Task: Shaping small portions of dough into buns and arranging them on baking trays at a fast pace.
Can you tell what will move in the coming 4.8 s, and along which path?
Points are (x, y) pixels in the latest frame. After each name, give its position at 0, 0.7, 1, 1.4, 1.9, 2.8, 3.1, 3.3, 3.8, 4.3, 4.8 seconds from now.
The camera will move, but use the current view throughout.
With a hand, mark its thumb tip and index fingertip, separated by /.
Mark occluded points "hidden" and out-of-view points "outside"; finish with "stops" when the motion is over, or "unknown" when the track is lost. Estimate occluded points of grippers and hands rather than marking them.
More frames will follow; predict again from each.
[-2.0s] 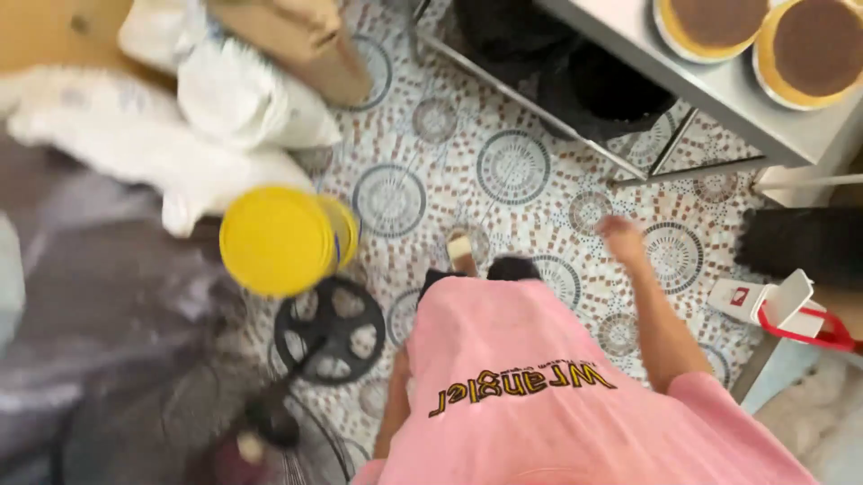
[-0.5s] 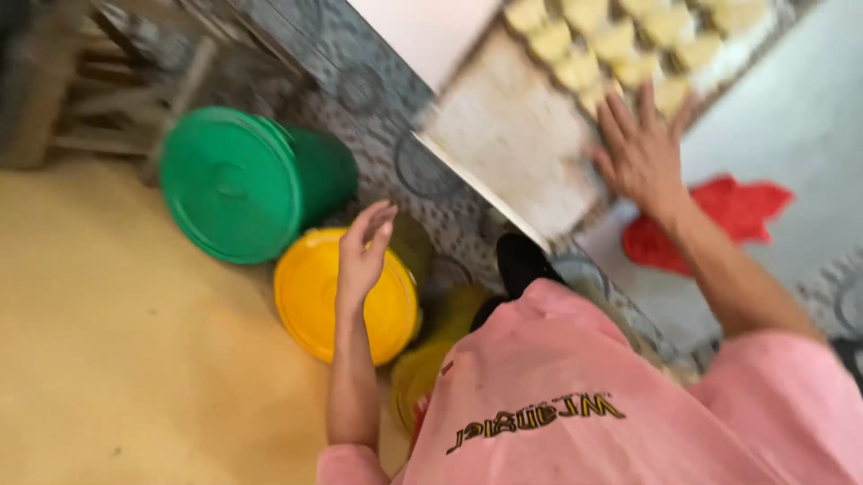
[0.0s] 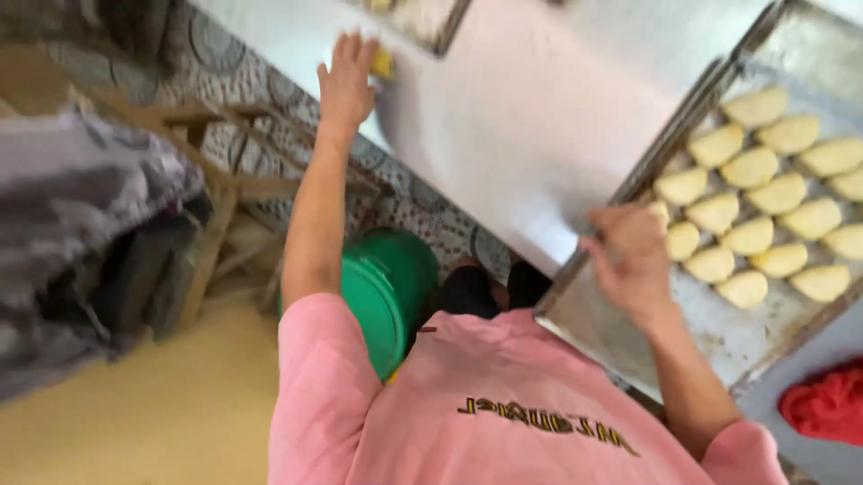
dark yellow filling lump: (382, 62) (395, 83) (370, 72) (348, 40) (340, 52) stops
small dark yellow filling piece: hidden hidden hidden (430, 81) (391, 62) (396, 90) (408, 103) (412, 105) (418, 110) (416, 119) (399, 88)
pale dough bun: hidden hidden hidden hidden outside (365, 49) (369, 54) (377, 79) (387, 84) (381, 83) (394, 62)
left hand: (375, 84)/(374, 38) (375, 73)/(377, 41) (349, 60)/(349, 33) (351, 38)/(348, 4) outside (360, 57)/(361, 26) (369, 65)/(374, 39) (375, 73)/(386, 54) (376, 87)/(392, 66) (374, 81)/(379, 89) (395, 86)/(406, 76)
right hand: (594, 232)/(605, 222) (385, 84)/(402, 63) (361, 70)/(379, 55) (432, 74)/(438, 65) (406, 69)/(400, 46) (378, 62)/(384, 60) (381, 83)/(398, 61) (379, 88)/(394, 76) (393, 83)/(402, 86) (383, 97)/(396, 96) (378, 90)/(400, 66)

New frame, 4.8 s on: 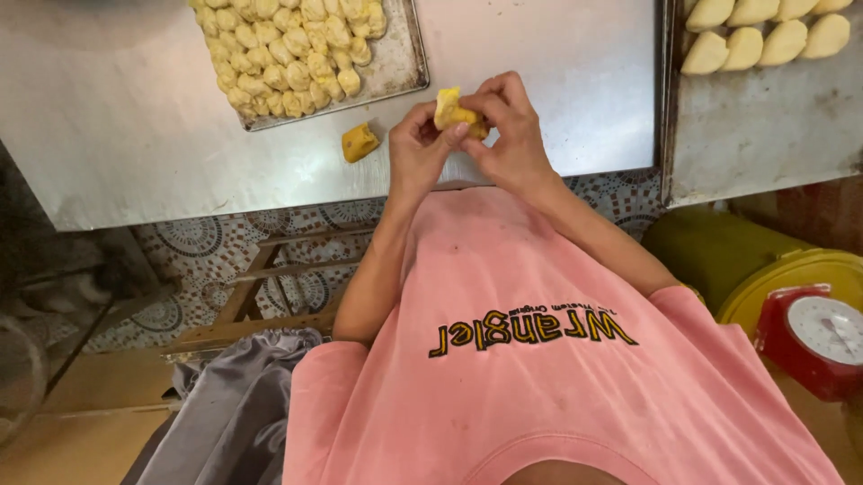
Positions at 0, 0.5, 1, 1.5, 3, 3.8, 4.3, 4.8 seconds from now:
dark yellow filling lump: (359, 141) (359, 141) (359, 141) (359, 141) (359, 141) (359, 141) (363, 139) (504, 143)
small dark yellow filling piece: (473, 123) (472, 143) (479, 121) (529, 122) hidden hidden hidden hidden
pale dough bun: (449, 108) (464, 120) (466, 102) (514, 100) (529, 108) (519, 124) (523, 124) (854, 60)
left hand: (464, 124)/(457, 110) (468, 132)/(467, 121) (467, 114)/(464, 92) (510, 92)/(528, 63) (509, 138)/(471, 86) (340, 172)/(328, 146) (381, 150)/(366, 123) (513, 151)/(503, 127)
right hand: (456, 139)/(463, 105) (470, 128)/(470, 113) (469, 125)/(476, 95) (519, 123)/(527, 96) (515, 101)/(521, 69) (532, 124)/(530, 111) (515, 146)/(534, 103) (808, 75)/(841, 48)

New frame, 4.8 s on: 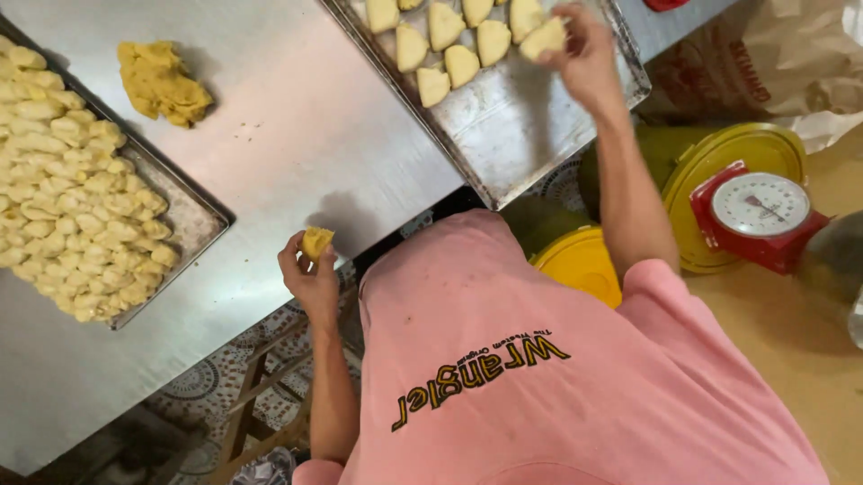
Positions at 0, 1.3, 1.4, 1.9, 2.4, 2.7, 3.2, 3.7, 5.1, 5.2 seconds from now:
dark yellow filling lump: (316, 242) (224, 293) (216, 279) (221, 280) stops
small dark yellow filling piece: hidden (254, 246) (258, 237) (251, 265) (331, 227) (331, 227) (295, 259) (292, 233) (247, 278) (253, 269)
pale dough bun: (543, 39) hidden hidden (543, 0) stops
pale dough bun: hidden hidden hidden (179, 280) (296, 255) (296, 261) (259, 283) (265, 247) (220, 275) (216, 274)
left hand: (325, 245)/(304, 232) (230, 298)/(203, 287) (220, 284)/(189, 275) (200, 272)/(185, 276) (318, 253)/(302, 240) (322, 266)/(296, 241) (283, 267)/(273, 263) (264, 245)/(272, 236) (196, 255)/(227, 237) (214, 257)/(236, 240)
right hand: (529, 58)/(538, 24) (252, 247)/(247, 235) (256, 234)/(255, 225) (233, 282)/(222, 260) (303, 248)/(312, 241) (309, 250)/(315, 242) (271, 290)/(264, 266) (300, 247)/(281, 221) (253, 277)/(230, 251) (257, 270)/(240, 263)

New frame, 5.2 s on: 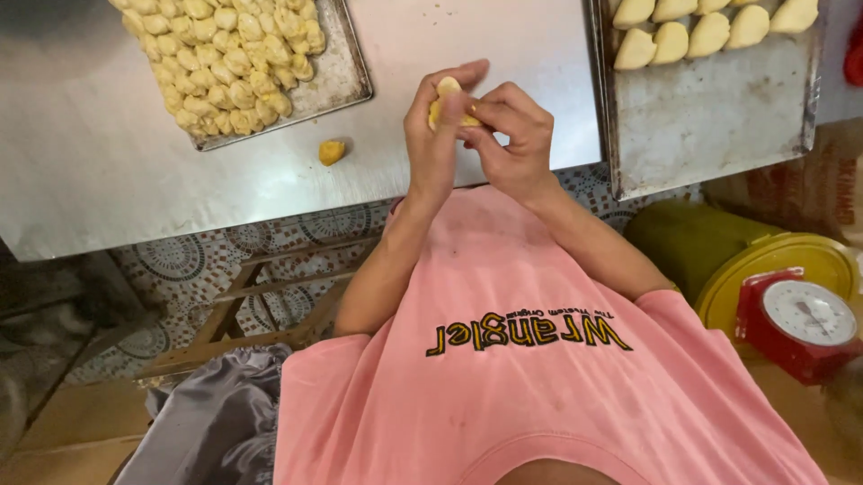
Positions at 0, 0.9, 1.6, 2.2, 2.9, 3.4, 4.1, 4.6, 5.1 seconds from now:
dark yellow filling lump: (332, 151) (332, 151) (332, 151) (332, 151) (350, 154) (472, 143) outside outside (482, 57)
pale dough bun: (446, 102) (473, 117) (447, 135) (467, 133) (554, 131) (633, 90) stops
left hand: (449, 87)/(470, 84) (497, 153)/(460, 109) (316, 192)/(281, 156) (317, 185)/(309, 164) (363, 157)/(343, 139) (479, 154)/(464, 124) (264, 118)/(262, 102) (216, 101)/(209, 87) (276, 87)/(253, 76)
right hand: (460, 127)/(460, 108) (471, 160)/(479, 105) (393, 97)/(423, 54) (467, 166)/(470, 145) (541, 147)/(556, 125) (593, 97)/(607, 72) outside outside outside/(495, 40)

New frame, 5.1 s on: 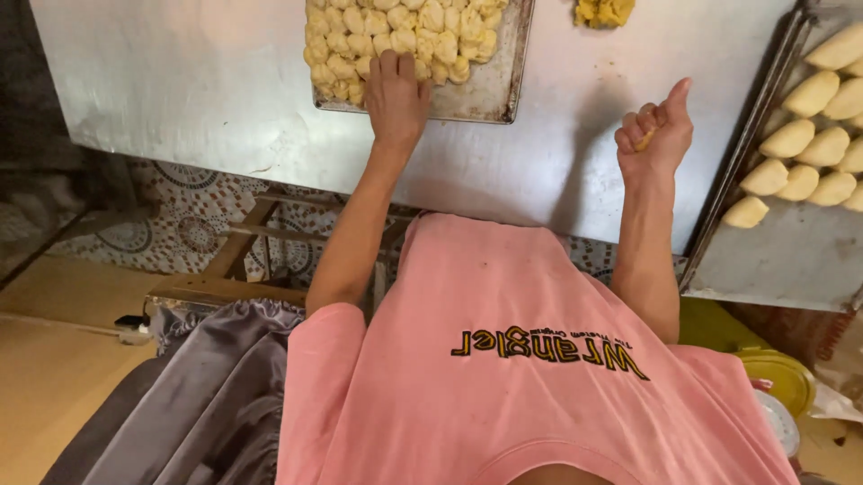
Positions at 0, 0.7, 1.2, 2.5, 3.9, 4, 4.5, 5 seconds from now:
dark yellow filling lump: (645, 137) (701, 209) (700, 227) (652, 228) (657, 248) (648, 248) (629, 220) (616, 241)
pale dough bun: hidden (616, 178) (650, 225) (606, 224) (616, 223) (605, 218) (596, 194) (624, 219)
left hand: (425, 79)/(411, 62) (621, 176)/(613, 147) (668, 246)/(667, 226) (616, 240)/(612, 213) (616, 231)/(610, 222) (613, 224)/(604, 221) (602, 202)/(595, 192) (618, 234)/(624, 219)
right hand: (691, 82)/(667, 129) (649, 200)/(666, 170) (653, 222)/(663, 218) (605, 225)/(616, 218) (613, 237)/(627, 225) (607, 233)/(621, 228) (614, 222)/(643, 202) (614, 238)/(630, 211)

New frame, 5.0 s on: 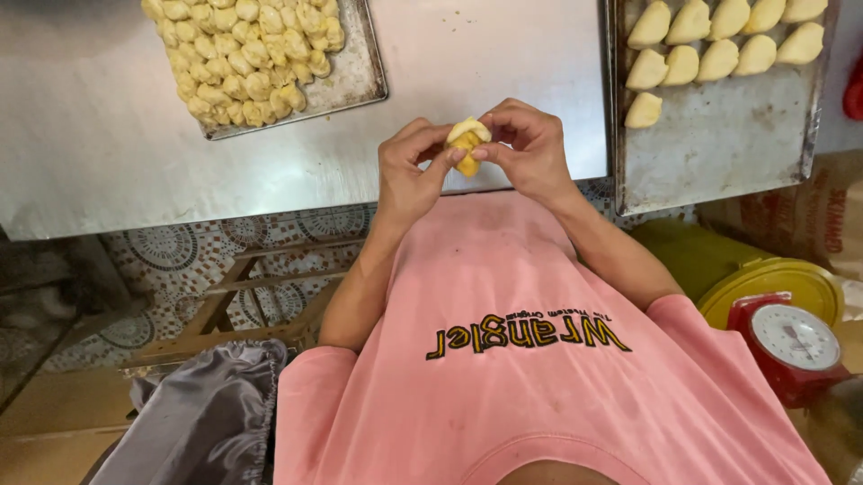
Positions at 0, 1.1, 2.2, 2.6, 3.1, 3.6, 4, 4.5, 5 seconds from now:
dark yellow filling lump: (467, 155) (463, 123) hidden hidden hidden hidden hidden hidden hidden
pale dough bun: (468, 132) (456, 101) (489, 116) (480, 114) (462, 124) (486, 134) (493, 128) (617, 130) (688, 100)
left hand: (466, 147)/(464, 130) (437, 80)/(460, 76) (513, 146)/(464, 87) (486, 152)/(457, 101) (330, 178)/(300, 140) (426, 176)/(421, 138) (497, 191)/(494, 129) (461, 152)/(448, 130) (451, 53)/(447, 24)
right hand: (468, 154)/(474, 124) (457, 131)/(466, 102) (505, 150)/(526, 92) (482, 120)/(488, 88) (410, 85)/(440, 42) (489, 161)/(488, 136) (513, 153)/(522, 127) (607, 151)/(618, 122) (683, 111)/(702, 83)

